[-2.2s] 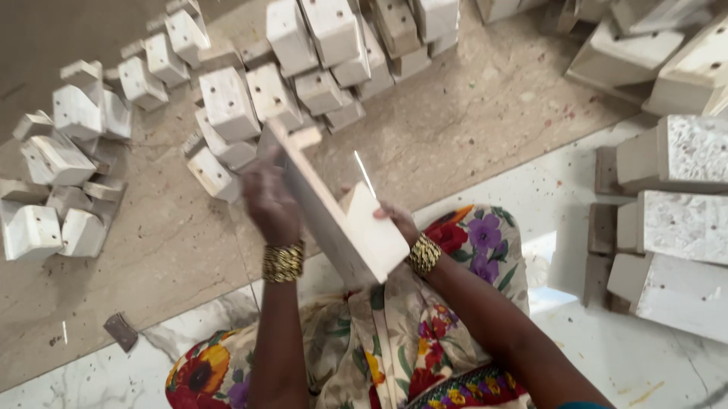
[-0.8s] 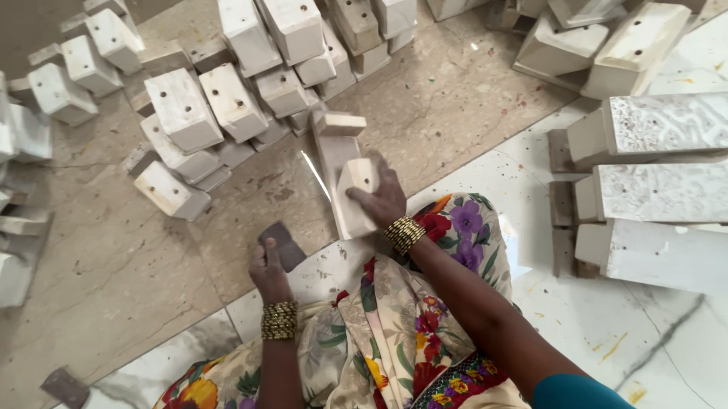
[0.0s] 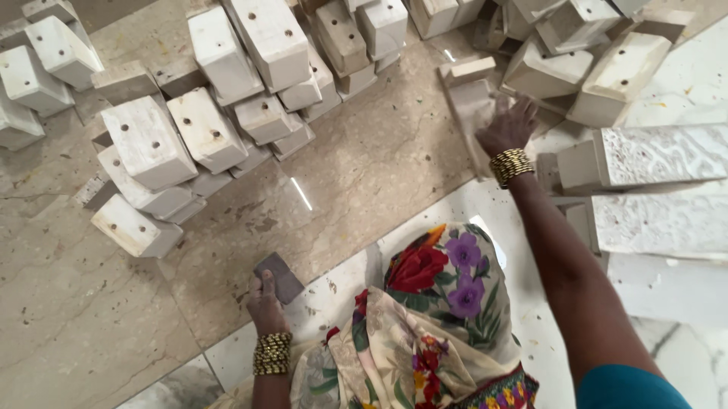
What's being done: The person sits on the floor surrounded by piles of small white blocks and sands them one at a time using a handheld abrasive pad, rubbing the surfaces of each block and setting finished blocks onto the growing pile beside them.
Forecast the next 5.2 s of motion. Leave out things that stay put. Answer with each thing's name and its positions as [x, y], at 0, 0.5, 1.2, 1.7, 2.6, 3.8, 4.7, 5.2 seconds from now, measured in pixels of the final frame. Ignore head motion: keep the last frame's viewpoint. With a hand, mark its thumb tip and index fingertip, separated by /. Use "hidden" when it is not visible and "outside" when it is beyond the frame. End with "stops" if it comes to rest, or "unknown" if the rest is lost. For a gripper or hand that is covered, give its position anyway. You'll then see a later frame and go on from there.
large cream wooden bracket block: [478, 114] [495, 116] stops
wooden bracket block with pinkish end: hidden outside outside [472, 67] [310, 213] [310, 221] [324, 234] [322, 237]
dark gray sanding pad: [279, 277] [298, 282] [305, 277] [300, 257] [283, 261] [397, 175] [364, 252] [330, 210]
left hand: [268, 274]/[272, 267] [287, 276]/[295, 269] [292, 271]/[296, 263] [287, 252]/[290, 268] [270, 257]/[277, 267] [348, 261]/[286, 226] [334, 285]/[281, 247] [333, 284]/[280, 248]
right hand: [478, 121]/[496, 91] outside outside [458, 112]/[509, 75] [323, 253]/[331, 210] [399, 177]/[395, 168] [363, 239]/[361, 236] [335, 217]/[337, 211]

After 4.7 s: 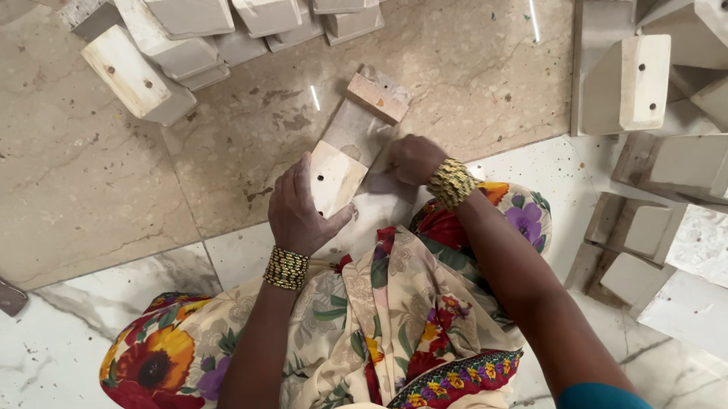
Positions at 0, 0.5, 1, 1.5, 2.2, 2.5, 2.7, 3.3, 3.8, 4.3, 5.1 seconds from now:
wooden bracket block with pinkish end: [353, 150] [350, 152] [349, 148] [349, 147] [358, 168] [355, 164] [358, 161] [344, 136] [341, 128] [346, 125] [348, 120]
dark gray sanding pad: [384, 180] [364, 124] [344, 112] [334, 113] [414, 85] [407, 123] [435, 100] [433, 96] [308, 198] [362, 168] [271, 153]
left hand: [350, 207]/[305, 152] [349, 206]/[304, 152] [351, 202]/[306, 149] [351, 199]/[306, 147] [345, 219]/[314, 160] [347, 213]/[311, 162] [347, 212]/[310, 160] [344, 186]/[294, 140] [261, 155]/[291, 140] [339, 170]/[297, 137] [269, 134]/[267, 125]
right hand: [388, 166]/[387, 161] [367, 133]/[371, 126] [354, 122]/[349, 110] [343, 119]/[340, 104] [425, 84]/[424, 74] [415, 117]/[416, 113] [440, 104]/[441, 103] [444, 99]/[444, 89] [323, 199]/[308, 183] [347, 171]/[348, 163] [314, 143]/[332, 108]

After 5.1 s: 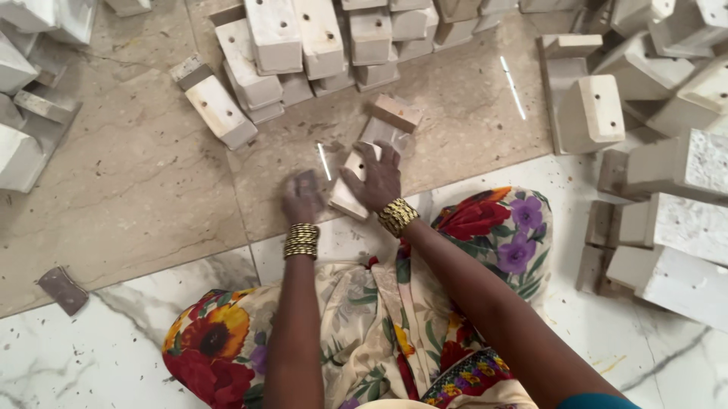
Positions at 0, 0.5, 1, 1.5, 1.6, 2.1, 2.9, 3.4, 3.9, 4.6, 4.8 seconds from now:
wooden bracket block with pinkish end: [371, 153] [380, 158] [378, 161] [378, 161] [378, 161] [378, 161] [371, 169] [371, 169] [374, 161] [487, 99] [513, 101]
dark gray sanding pad: [304, 185] [358, 212] [372, 138] [379, 184] [393, 140] [414, 219] [380, 157] [347, 154] [418, 175] [505, 107] [493, 90]
left hand: [304, 168]/[302, 162] [352, 197]/[349, 206] [327, 169]/[330, 163] [329, 171]/[337, 167] [336, 176]/[342, 172] [366, 183]/[344, 168] [371, 209]/[336, 165] [369, 206]/[335, 164] [367, 210]/[328, 162] [447, 152]/[432, 123] [428, 171]/[417, 147]
right hand: [341, 173]/[357, 145] [368, 180]/[374, 157] [377, 157]/[376, 151] [385, 185]/[382, 179] [398, 141]/[402, 141] [415, 214]/[412, 207] [380, 165]/[378, 156] [356, 153]/[355, 151] [424, 172]/[425, 168] [470, 118]/[502, 102] [473, 135]/[490, 91]

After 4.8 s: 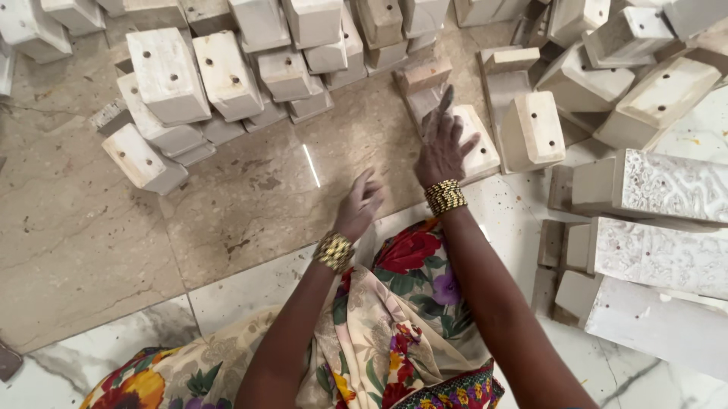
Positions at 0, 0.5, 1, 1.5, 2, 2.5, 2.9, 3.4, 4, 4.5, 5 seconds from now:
wooden bracket block with pinkish end: [453, 123] [475, 111] stops
small white bracket block: hidden hidden outside [402, 105] [328, 178] [335, 180] [329, 189] [319, 198] [303, 201] [306, 195] [313, 190]
dark gray sanding pad: [444, 105] outside [453, 94] [420, 174] [352, 213] [295, 195] [327, 193] [323, 176] [343, 170] [290, 244] [348, 173]
left hand: [383, 192]/[372, 168] [300, 221]/[292, 209] [321, 223]/[314, 206] [336, 220]/[321, 196] [336, 230]/[288, 191] [331, 234]/[259, 202] [331, 237]/[275, 202] [296, 225]/[297, 220] [265, 223]/[296, 217] [262, 216]/[293, 223] [278, 218]/[296, 233]
right hand: [429, 151]/[440, 106] [429, 15]/outside outside [431, 150]/[434, 148] [347, 211]/[351, 199] [301, 208]/[301, 184] [327, 191]/[328, 183] [329, 181]/[328, 181] [349, 170]/[349, 161] [305, 253]/[292, 242] [352, 168]/[353, 168]

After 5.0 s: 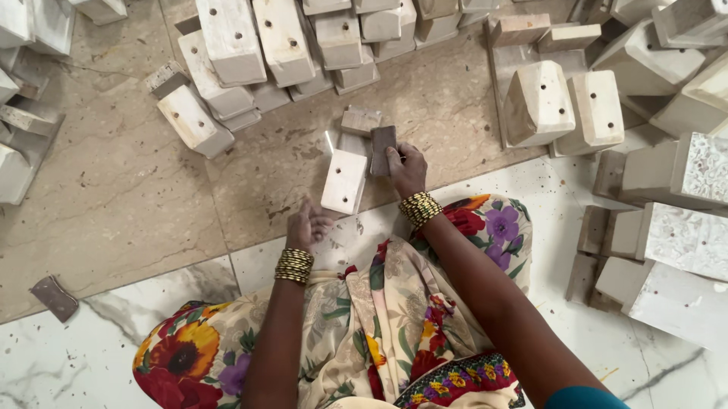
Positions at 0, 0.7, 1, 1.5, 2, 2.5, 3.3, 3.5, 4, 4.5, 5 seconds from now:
small white bracket block: [348, 166] [348, 167] [373, 191] [373, 178] [401, 145] [551, 63] [632, 100] stops
small white bracket block: hidden hidden hidden hidden hidden hidden outside outside [412, 139] [337, 173] [353, 179]
dark gray sanding pad: [383, 150] [390, 160] [382, 169] [367, 186] [307, 195] [332, 192] [343, 204] [349, 202] [329, 183] [366, 177] [352, 152]
left hand: [311, 192]/[327, 208] [351, 203]/[319, 177] [364, 228]/[342, 193] [355, 197]/[343, 176] [298, 183]/[296, 176] [325, 187]/[326, 181] [337, 198]/[339, 199] [343, 198]/[346, 195] [322, 175]/[323, 177] [351, 183]/[326, 168] [368, 208]/[336, 172]
right hand: [388, 145]/[389, 146] [395, 166]/[398, 170] [371, 158]/[374, 155] [375, 180]/[372, 175] [377, 181]/[386, 138] [544, 98]/[579, 60] outside outside [411, 159]/[445, 131] [373, 175]/[374, 173] [357, 151]/[354, 140]

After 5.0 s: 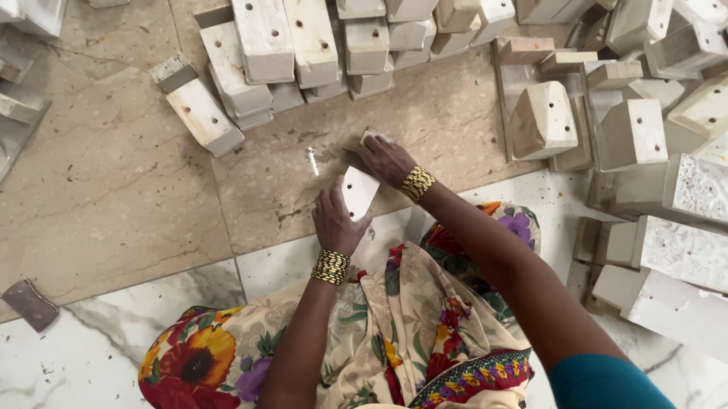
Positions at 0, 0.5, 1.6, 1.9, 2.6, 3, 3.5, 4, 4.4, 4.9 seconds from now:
small white bracket block: [362, 184] [369, 181] [353, 187] [343, 190] [356, 190] [365, 196] [364, 195] [354, 180] [355, 177] [370, 165]
dark gray sanding pad: [355, 157] [383, 160] [377, 204] [400, 151] [394, 157] [361, 170] [360, 175] [399, 177] [292, 191] [316, 190]
left hand: [368, 214]/[339, 176] [372, 214]/[345, 177] [350, 219]/[325, 181] [344, 219]/[313, 187] [356, 217]/[325, 185] [367, 224]/[341, 189] [366, 221]/[339, 188] [340, 195]/[316, 175] [290, 184]/[292, 187] [309, 183]/[307, 187]
right hand: [360, 156]/[358, 146] [391, 164]/[397, 159] [378, 189]/[376, 186] [413, 149]/[413, 142] [403, 161]/[404, 158] [363, 177]/[360, 165] [374, 175]/[372, 169] [408, 175]/[405, 170] [335, 180]/[362, 146] [376, 185]/[386, 142]

